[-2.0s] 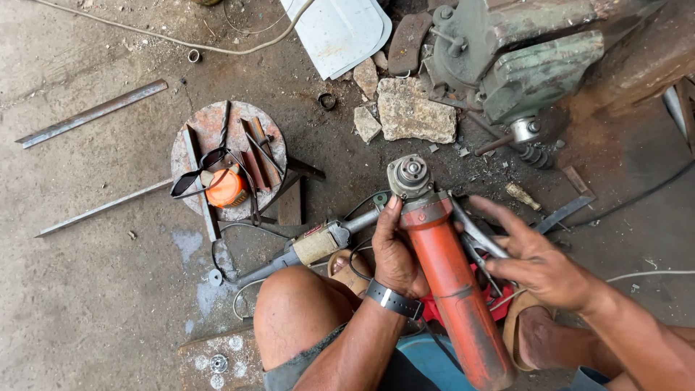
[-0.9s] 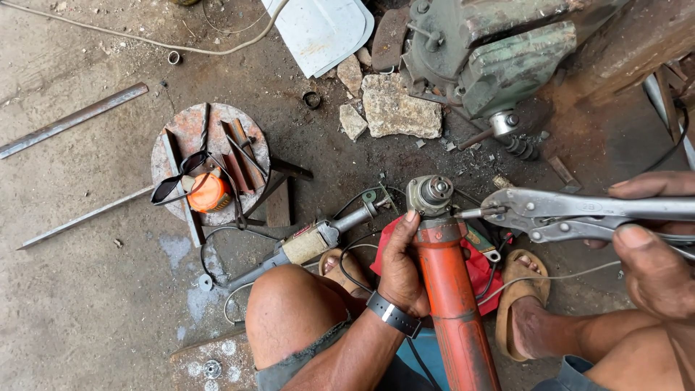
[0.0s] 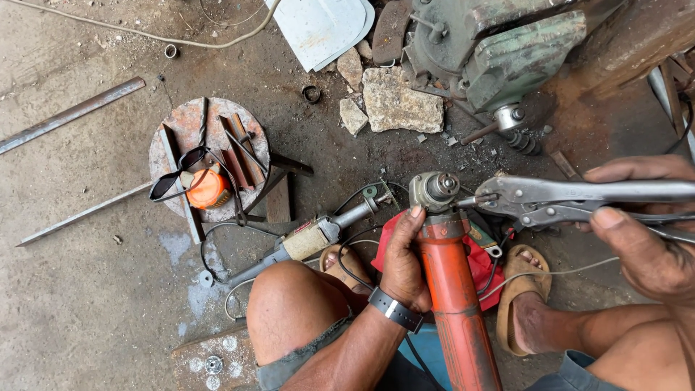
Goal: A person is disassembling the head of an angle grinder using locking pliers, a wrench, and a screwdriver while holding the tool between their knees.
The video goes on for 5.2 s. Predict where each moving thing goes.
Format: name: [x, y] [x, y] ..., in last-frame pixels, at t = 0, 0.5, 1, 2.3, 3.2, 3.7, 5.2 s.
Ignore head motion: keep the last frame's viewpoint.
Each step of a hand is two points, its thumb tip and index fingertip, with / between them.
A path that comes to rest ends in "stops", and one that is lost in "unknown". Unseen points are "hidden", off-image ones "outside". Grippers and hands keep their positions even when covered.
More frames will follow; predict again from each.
silver locking pliers: [581, 201] [586, 171] [580, 189] [568, 188] [562, 175] [567, 145] [587, 182]
left hand: [418, 208]/[447, 216] [421, 209]/[442, 214] [429, 218]/[429, 231] [424, 214]/[443, 218] [433, 217]/[451, 223] [433, 220]/[456, 222] [427, 214]/[446, 219]
right hand: [597, 207]/[597, 176] [593, 195]/[590, 147] [551, 207]/[539, 174] [555, 212]/[567, 98] [541, 197]/[542, 152] [550, 176]/[542, 148] [531, 213]/[526, 167]

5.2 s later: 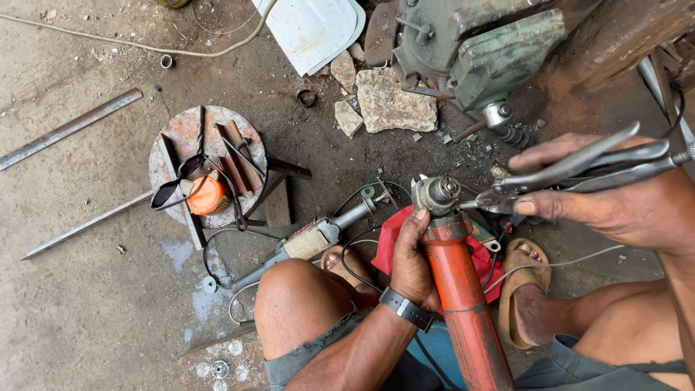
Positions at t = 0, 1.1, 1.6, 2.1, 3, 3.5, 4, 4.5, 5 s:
orange angle grinder: [458, 282] [456, 282] [458, 283] [459, 281] [471, 280] [477, 281] stops
silver locking pliers: [576, 176] [569, 161] [576, 153] [563, 176] [593, 156] [612, 164] [602, 169] [621, 178] [563, 168]
left hand: [424, 212]/[442, 217] [421, 211]/[436, 214] [424, 212]/[445, 219] [422, 212]/[442, 212] [430, 210]/[455, 219] [435, 210]/[459, 211] [434, 209]/[461, 215] [438, 210]/[460, 213] [443, 216]/[469, 222]
right hand: [523, 207]/[517, 163] [520, 193]/[525, 116] [541, 175]/[537, 136] [515, 195]/[521, 135] [536, 187]/[551, 118] [555, 181]/[562, 125] [568, 195]/[574, 143] [611, 189]/[571, 172] [540, 157]/[554, 129]

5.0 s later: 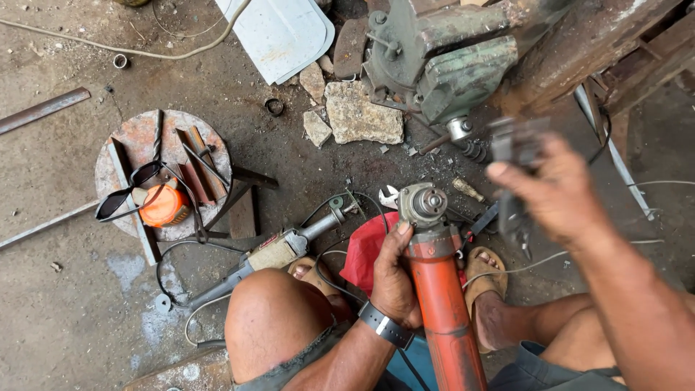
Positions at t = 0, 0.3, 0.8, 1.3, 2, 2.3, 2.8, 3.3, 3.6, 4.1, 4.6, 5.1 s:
orange angle grinder: [440, 291] [440, 291] [432, 286] [436, 289] [434, 285] [433, 282] stops
left hand: [409, 225]/[433, 230] [412, 229]/[427, 227] [397, 222]/[398, 229] [416, 231]/[406, 222] [415, 227]/[404, 221] [413, 226]/[401, 220] [412, 227]/[397, 219] stops
right hand: [495, 169]/[506, 143] [431, 222]/[416, 205] [432, 216]/[429, 214] [445, 219]/[435, 214] [443, 218]/[434, 216] [440, 216]/[435, 218] [439, 216]/[428, 209] [437, 215]/[430, 206] [436, 214]/[430, 208] [430, 217]/[423, 205] [432, 217]/[422, 204] [431, 217]/[429, 205]

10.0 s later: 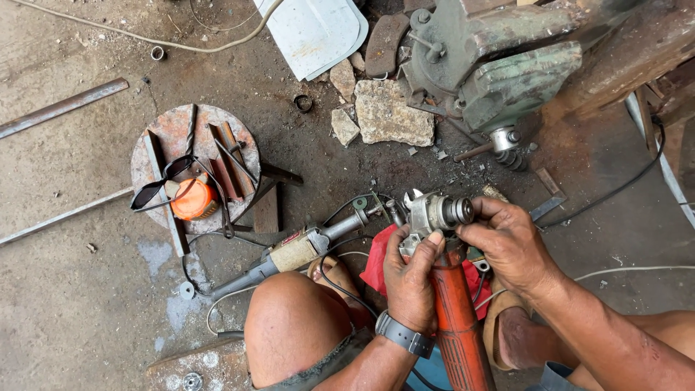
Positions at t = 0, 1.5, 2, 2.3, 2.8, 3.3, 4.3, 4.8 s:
orange angle grinder: [453, 293] [451, 295] [449, 294] [449, 295] [450, 294] [440, 287] [430, 281] [434, 262]
left hand: [433, 236]/[416, 227] [432, 235]/[415, 224] [430, 233]/[413, 223] [431, 235]/[414, 223] [438, 230]/[421, 221] [396, 224]/[431, 229] [398, 225]/[416, 219] [392, 205]/[402, 210]
right hand: [457, 227]/[450, 215] [458, 227]/[452, 215] [457, 225]/[453, 217] [456, 225]/[451, 216] [459, 225]/[458, 212] [592, 109]/[612, 96] [607, 52]/[589, 84] [450, 231]/[429, 230]

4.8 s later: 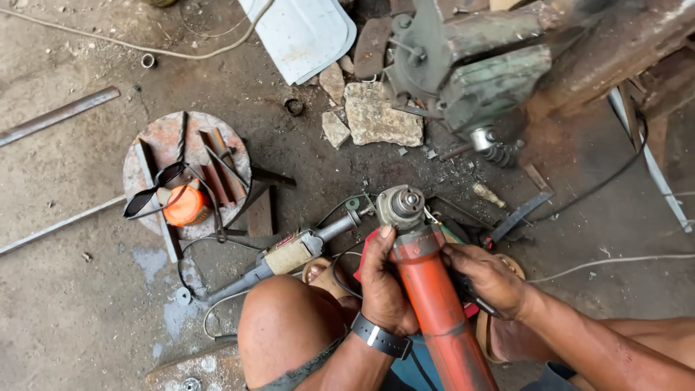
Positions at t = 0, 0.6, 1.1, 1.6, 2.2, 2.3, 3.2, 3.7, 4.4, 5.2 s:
orange angle grinder: [431, 291] [425, 291] [389, 332] [425, 287] [464, 339] [459, 342] [417, 372] stops
silver locking pliers: [460, 277] [484, 223] [451, 228] stops
cream-handled screwdriver: [488, 195] [488, 195] [485, 217] [483, 236] [580, 257] [650, 300] outside outside outside outside
left hand: [388, 231]/[398, 235] [378, 253]/[379, 251] [356, 311]/[350, 289] [433, 284]/[396, 241] [483, 329]/[434, 254] [481, 337]/[435, 259] [384, 303]/[409, 290] [379, 307]/[402, 294] [383, 313]/[404, 300] [402, 333]/[404, 306]
right hand: [446, 253]/[426, 251] [476, 229]/[484, 232] [489, 227]/[501, 210] [479, 247]/[482, 231] [600, 263]/[595, 251] [663, 322]/[640, 309] outside outside outside outside

